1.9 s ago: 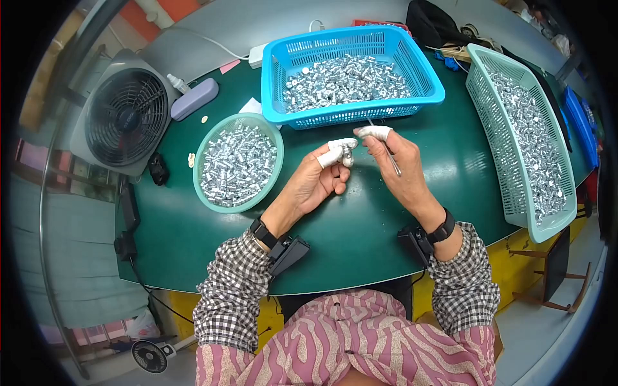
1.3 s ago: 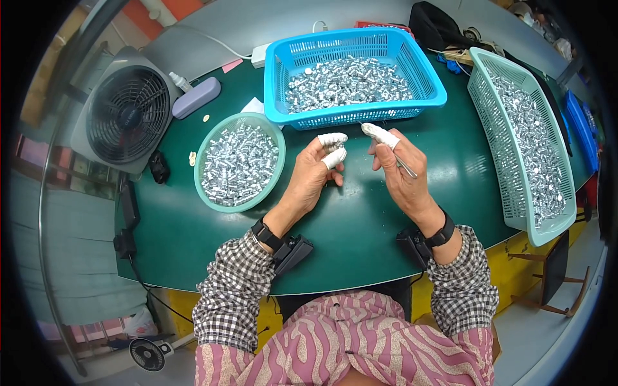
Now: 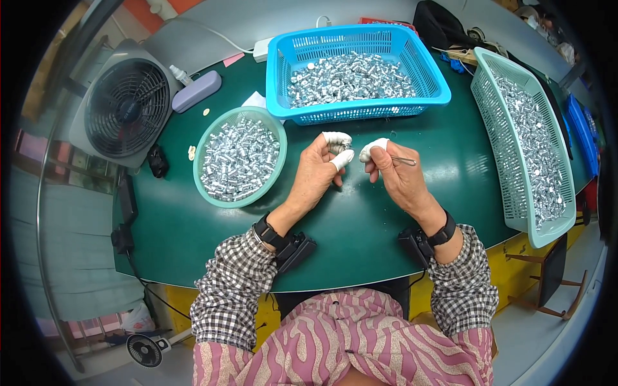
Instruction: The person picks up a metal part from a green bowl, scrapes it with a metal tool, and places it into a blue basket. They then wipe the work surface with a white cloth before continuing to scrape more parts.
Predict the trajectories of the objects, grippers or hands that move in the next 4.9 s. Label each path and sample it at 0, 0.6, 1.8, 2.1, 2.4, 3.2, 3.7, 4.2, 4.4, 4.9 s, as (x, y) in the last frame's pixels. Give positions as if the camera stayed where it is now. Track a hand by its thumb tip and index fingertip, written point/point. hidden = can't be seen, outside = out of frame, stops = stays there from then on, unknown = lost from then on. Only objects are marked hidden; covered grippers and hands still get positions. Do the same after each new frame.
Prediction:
thin metal scraping tool: (386, 156) (381, 157) (376, 167) (382, 161) (378, 162) (378, 164) (378, 162) (378, 154) (386, 146) (417, 144)
small silver metal part: hidden (346, 147) (354, 152) (352, 149) (357, 151) (354, 148) (351, 145) (337, 141) (339, 141) hidden
right hand: (372, 150)/(364, 161) (368, 152)/(362, 155) (366, 159)/(365, 154) (369, 156)/(364, 147) (370, 155)/(365, 145) (365, 154)/(362, 144) (365, 154)/(361, 145) (368, 148)/(367, 139) (374, 142)/(373, 133) (402, 133)/(398, 123)

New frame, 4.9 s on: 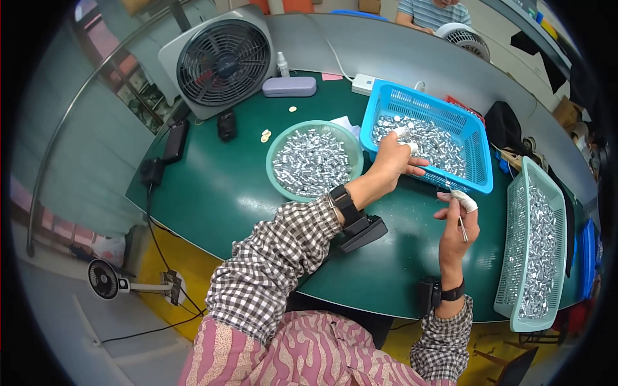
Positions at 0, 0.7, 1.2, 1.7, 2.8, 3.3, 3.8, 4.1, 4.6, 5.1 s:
thin metal scraping tool: (459, 214) (451, 215) (448, 212) (442, 209) (431, 209) (420, 209) (422, 207) (422, 205) (419, 204) (424, 207)
left hand: (418, 144)/(415, 137) (309, 148)/(316, 142) (305, 143)/(310, 137) (395, 204)/(401, 195) (402, 198)/(407, 191) (401, 207)/(406, 202) stops
right hand: (452, 202)/(452, 193) (444, 201)/(445, 193) (441, 200)/(443, 191) (436, 200)/(438, 187) (424, 204)/(421, 201) (415, 206)/(417, 207) stops

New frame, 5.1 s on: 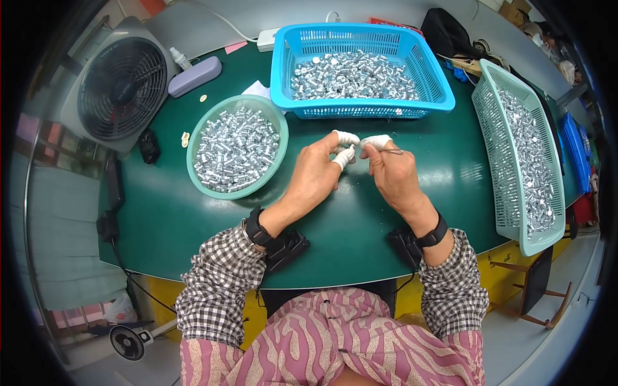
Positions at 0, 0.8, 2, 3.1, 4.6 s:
thin metal scraping tool: (377, 150) (391, 149) (382, 150) (391, 136) (404, 133)
small silver metal part: (352, 147) (341, 139) (352, 153) hidden hidden
left hand: (350, 155)/(353, 148) (335, 136)/(345, 132) (347, 146)/(354, 150) (348, 149)/(349, 151) (359, 197)/(358, 186)
right hand: (363, 152)/(365, 152) (380, 145)/(374, 143) (368, 151)/(363, 152) (379, 135)/(371, 146) (392, 130)/(389, 138)

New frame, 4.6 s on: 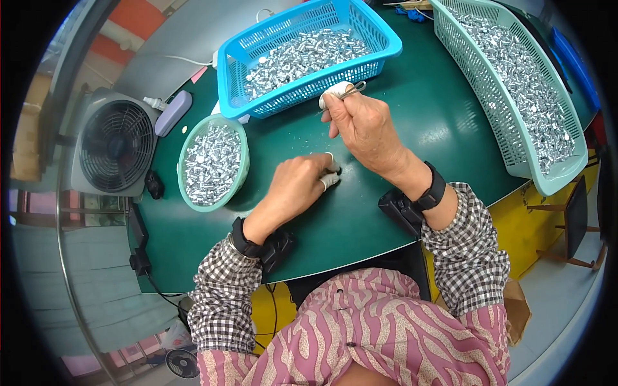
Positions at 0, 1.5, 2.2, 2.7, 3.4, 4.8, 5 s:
thin metal scraping tool: (341, 97) (332, 125) (324, 136) (324, 136) (325, 137) (321, 129) (327, 125)
small silver metal part: hidden (289, 129) (289, 129) (293, 129) (296, 130) (307, 134) (302, 134)
left hand: (333, 176)/(330, 165) (300, 133)/(288, 124) (299, 133)/(287, 124) (300, 133)/(289, 122) (300, 133)/(289, 123) (307, 138)/(299, 134) (307, 137)/(298, 130)
right hand: (324, 100)/(329, 108) (319, 130)/(317, 127) (312, 138)/(306, 131) (312, 138)/(305, 132) (314, 138)/(307, 133) (312, 133)/(315, 130) (315, 129)/(315, 127)

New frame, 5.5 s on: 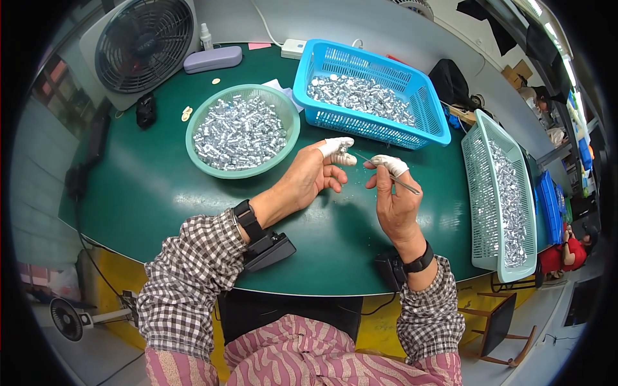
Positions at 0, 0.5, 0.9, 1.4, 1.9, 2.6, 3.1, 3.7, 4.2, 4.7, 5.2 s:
thin metal scraping tool: (388, 174) (377, 177) (371, 176) (382, 170) (390, 162) (413, 160) (423, 156) (420, 153) (411, 151) (411, 143) (411, 144)
small silver metal part: (344, 150) (342, 154) (343, 157) (349, 156) (354, 163) hidden hidden hidden hidden hidden hidden
left hand: (340, 146)/(350, 146) (337, 148)/(347, 151) (340, 150)/(349, 154) (347, 153)/(353, 155) (352, 157)/(355, 160) (366, 222)/(362, 212) (368, 131)/(366, 122) (298, 96)/(298, 88) (228, 145)/(228, 135) (222, 126)/(227, 121) (345, 174)/(351, 172)
right hand: (379, 168)/(375, 161) (366, 171)/(364, 166) (361, 171)/(360, 164) (366, 167)/(361, 162) (383, 157)/(372, 162) (412, 153)/(399, 154) (420, 149)/(406, 150) (416, 147)/(402, 150) (408, 147)/(396, 150) (405, 140)/(392, 143) (405, 139)/(396, 141)

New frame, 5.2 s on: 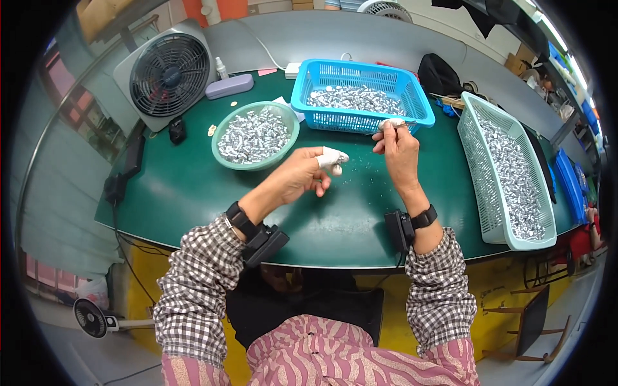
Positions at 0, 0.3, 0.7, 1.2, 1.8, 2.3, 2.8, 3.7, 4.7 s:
thin metal scraping tool: (392, 128) (382, 136) (369, 152) (366, 155) (365, 157) (353, 161) (358, 159) (362, 155) (368, 152)
small silver metal part: (339, 161) (331, 147) (333, 156) (336, 160) (336, 159) (338, 161) (340, 155) stops
left hand: (336, 160)/(343, 160) (329, 151)/(338, 144) (329, 159)/(337, 151) (332, 162)/(340, 156) (334, 162)/(341, 156) (338, 167)/(344, 162) (336, 161)/(342, 156) stops
right hand: (385, 125)/(379, 129) (379, 132)/(373, 137) (363, 147)/(358, 150) (356, 154)/(353, 155) (355, 155)/(351, 156) (343, 165)/(344, 161) (345, 160)/(345, 157) (351, 153)/(352, 156) (357, 153)/(352, 153)

